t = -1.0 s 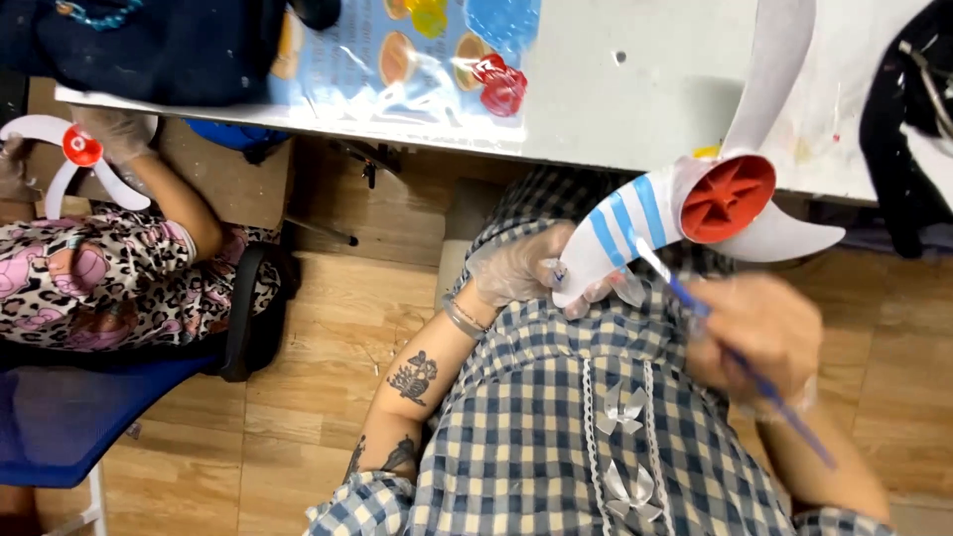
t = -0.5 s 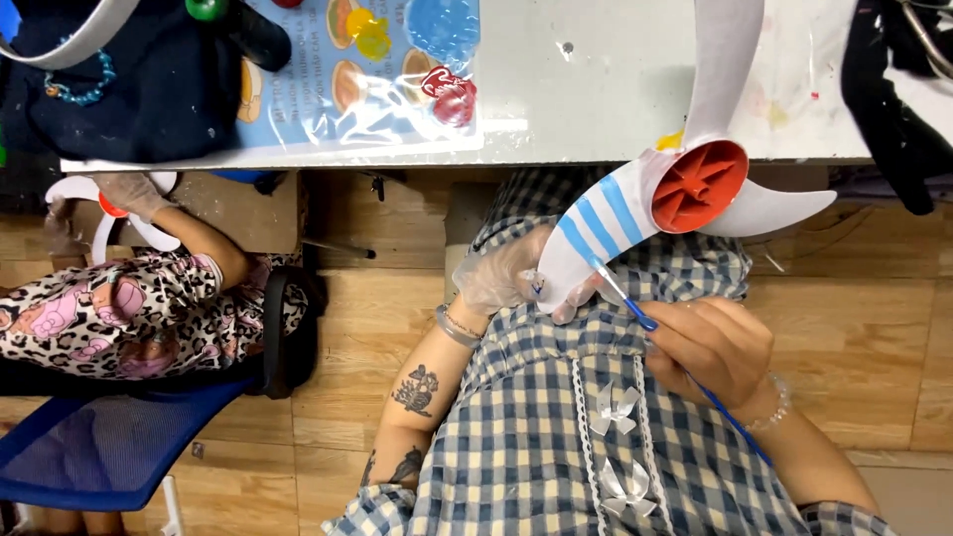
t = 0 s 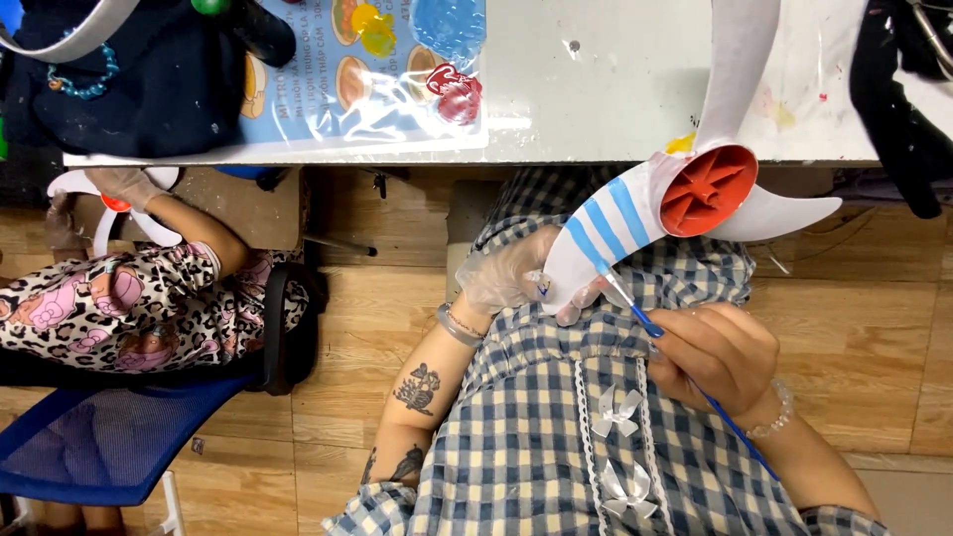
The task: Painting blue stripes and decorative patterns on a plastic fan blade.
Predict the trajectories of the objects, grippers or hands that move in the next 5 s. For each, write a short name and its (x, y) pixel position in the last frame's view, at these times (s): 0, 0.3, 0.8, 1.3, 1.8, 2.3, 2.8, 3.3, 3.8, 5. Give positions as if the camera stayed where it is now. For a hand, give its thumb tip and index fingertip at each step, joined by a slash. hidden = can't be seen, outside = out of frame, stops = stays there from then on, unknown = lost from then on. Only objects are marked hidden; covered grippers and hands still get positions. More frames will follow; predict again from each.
white three-blade plastic fan with red hub and blue stripes: (704, 191) (707, 193) (704, 190) (703, 190) (707, 188) (715, 194) (712, 183) (718, 184) (729, 196) (667, 231)
blue paintbrush: (691, 374) (685, 365) (679, 364) (683, 363) (695, 369) (703, 372) (704, 372) (799, 383) (891, 242) (868, 281)
left hand: (555, 301)/(598, 272) (555, 302)/(591, 277) (551, 300)/(583, 278) (543, 297)/(601, 272) (547, 289)/(595, 283) (545, 288)/(597, 274) (542, 284)/(597, 270) (553, 286)/(612, 253) (574, 301)/(625, 250) (635, 108)/(695, 139)
right hand: (650, 342)/(649, 330) (651, 336)/(650, 327) (644, 342)/(646, 330) (652, 347)/(651, 327) (665, 343)/(661, 326) (668, 347)/(668, 329) (673, 344)/(677, 347) (779, 376)/(754, 351) (708, 271)/(798, 265) (665, 298)/(762, 321)

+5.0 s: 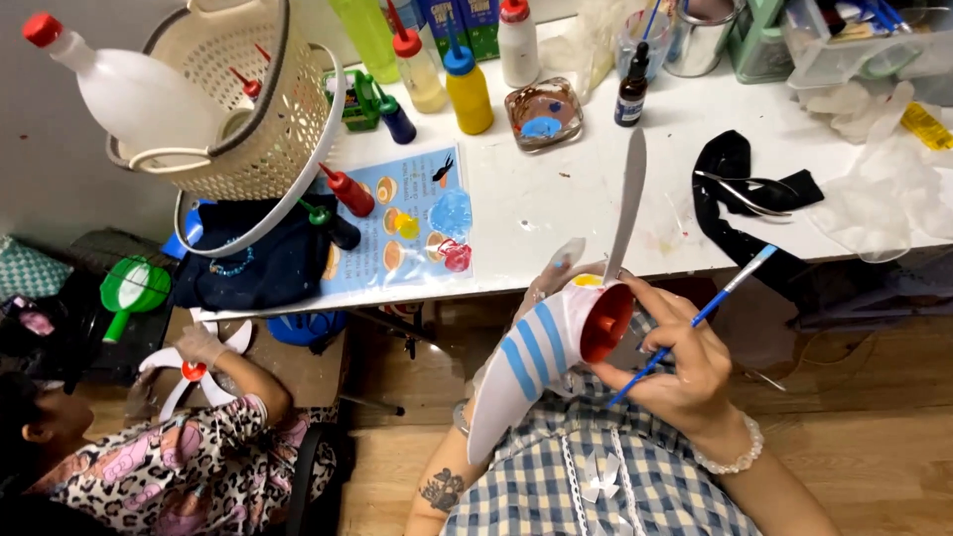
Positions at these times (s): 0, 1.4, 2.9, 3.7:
white three-blade plastic fan with red hub and blue stripes: (596, 322) (553, 304) (578, 298) (577, 293)
blue paintbrush: (692, 323) (665, 319) (522, 52) (432, 116)
glass dropper with black cap: (642, 57) (642, 57) (489, 66) (421, 149)
left hand: (569, 256)/(611, 270) (549, 330)/(570, 267) (585, 335)/(574, 260) (581, 339)/(563, 255)
right hand: (588, 353)/(647, 358) (577, 341)/(620, 354) (466, 67)/(486, 56) (416, 134)/(424, 119)

